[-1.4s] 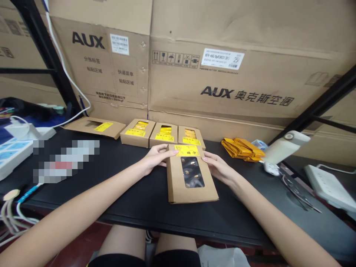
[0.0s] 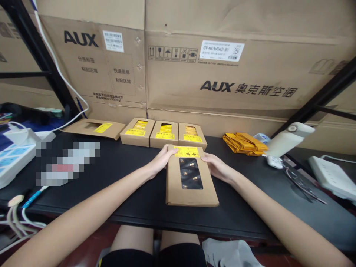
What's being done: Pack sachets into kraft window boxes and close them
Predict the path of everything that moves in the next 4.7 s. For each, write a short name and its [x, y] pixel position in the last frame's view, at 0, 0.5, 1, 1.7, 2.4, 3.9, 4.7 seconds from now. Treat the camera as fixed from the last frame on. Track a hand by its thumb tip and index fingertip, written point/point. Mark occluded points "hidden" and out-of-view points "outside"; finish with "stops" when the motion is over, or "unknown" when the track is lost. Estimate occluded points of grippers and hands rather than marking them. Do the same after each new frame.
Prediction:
left hand: [178, 148]/[177, 149] [181, 150]/[177, 149] [180, 150]/[180, 149] [182, 153]/[182, 152] [182, 154]/[183, 154] [183, 154]/[183, 152] [183, 153]/[178, 154]

